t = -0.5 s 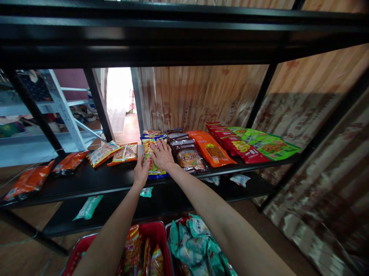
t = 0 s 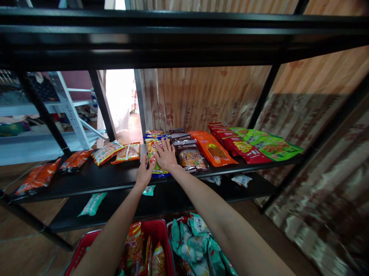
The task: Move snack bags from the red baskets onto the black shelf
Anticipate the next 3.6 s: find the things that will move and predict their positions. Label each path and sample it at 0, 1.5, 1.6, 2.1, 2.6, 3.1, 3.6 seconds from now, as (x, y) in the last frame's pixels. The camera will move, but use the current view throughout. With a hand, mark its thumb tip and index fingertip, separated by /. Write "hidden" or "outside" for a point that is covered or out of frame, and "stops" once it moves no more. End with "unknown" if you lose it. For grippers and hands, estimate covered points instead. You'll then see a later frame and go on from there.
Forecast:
left hand: (154, 162)/(146, 154) (155, 172)/(147, 163) stops
right hand: (155, 153)/(155, 143) (159, 153)/(158, 143) (162, 154)/(161, 144) (160, 159)/(158, 149) stops

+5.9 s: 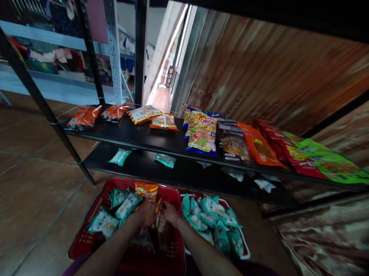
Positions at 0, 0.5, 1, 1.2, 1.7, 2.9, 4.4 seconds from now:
orange OmOm snack bag: (164, 122) (164, 122) (163, 121) (162, 124) (165, 125) (176, 143) (202, 202)
left hand: (156, 216)/(161, 212) (153, 210)/(156, 211) (155, 208)/(159, 207) (159, 200)/(162, 205) (163, 126)/(159, 123) (179, 146)/(178, 143) (208, 203)/(197, 193)

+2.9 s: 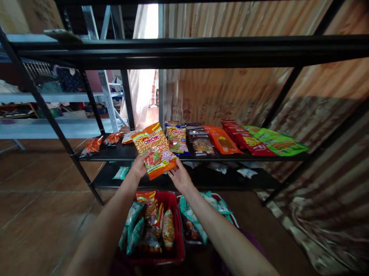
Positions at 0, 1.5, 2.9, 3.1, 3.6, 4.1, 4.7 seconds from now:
orange OmOm snack bag: (155, 150) (175, 184) (165, 173) (167, 173) (149, 166) (154, 163) (151, 144)
left hand: (153, 151)/(153, 149) (170, 178)/(169, 177) (160, 166)/(161, 168) (161, 167)/(162, 168) (145, 159)/(145, 159) (148, 154)/(149, 155) (145, 132)/(146, 133)
right hand: (177, 158)/(172, 158) (186, 173)/(187, 172) (173, 164)/(175, 163) (175, 164)/(176, 164) (158, 156)/(160, 156) (162, 151)/(163, 152) (158, 135)/(159, 134)

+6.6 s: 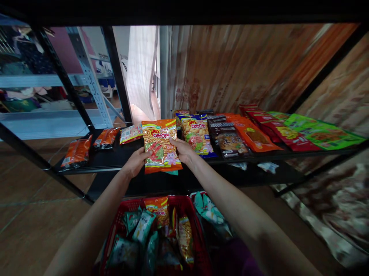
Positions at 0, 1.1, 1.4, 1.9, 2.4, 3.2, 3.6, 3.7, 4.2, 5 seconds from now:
orange OmOm snack bag: (161, 146) (165, 142) (164, 149) (167, 150) (156, 139) (144, 159) (154, 155) (156, 153) (156, 154) (157, 160)
left hand: (154, 150)/(153, 147) (157, 154)/(152, 143) (157, 162)/(151, 146) (161, 164)/(155, 149) (141, 144)/(151, 141) (132, 154)/(143, 149) (146, 163)/(153, 157) (153, 173)/(154, 162) (153, 178)/(150, 167) (152, 169)/(154, 166)
right hand: (167, 139)/(167, 139) (164, 169)/(169, 170) (165, 175)/(170, 174) (177, 172)/(177, 168) (172, 167)/(168, 156) (177, 170)/(176, 166) (176, 171)/(178, 166) (176, 170)/(178, 165) (177, 171)/(179, 165) (177, 176)/(179, 170)

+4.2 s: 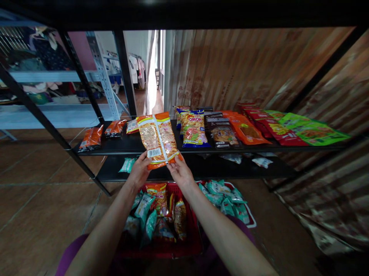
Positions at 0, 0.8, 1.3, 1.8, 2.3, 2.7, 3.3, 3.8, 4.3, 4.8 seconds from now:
orange OmOm snack bag: (158, 140) (158, 145) (151, 143) (152, 141) (165, 132) (163, 139) (163, 136) (164, 125) (160, 125) (164, 122)
left hand: (154, 157)/(152, 150) (154, 151)/(156, 150) (150, 146)/(152, 146) (153, 144)/(157, 144) (153, 142)/(154, 140) (154, 143)/(156, 143) (157, 135)/(156, 131) (160, 125)/(159, 121) (156, 126)/(156, 122) (159, 121)/(159, 117)
right hand: (175, 156)/(176, 151) (175, 159)/(177, 155) (166, 164)/(169, 150) (163, 167)/(162, 149) (169, 151)/(169, 143) (174, 149)/(169, 149) (171, 149)/(176, 141) (170, 137)/(172, 131) (168, 135)/(169, 129) (168, 132)/(171, 126)

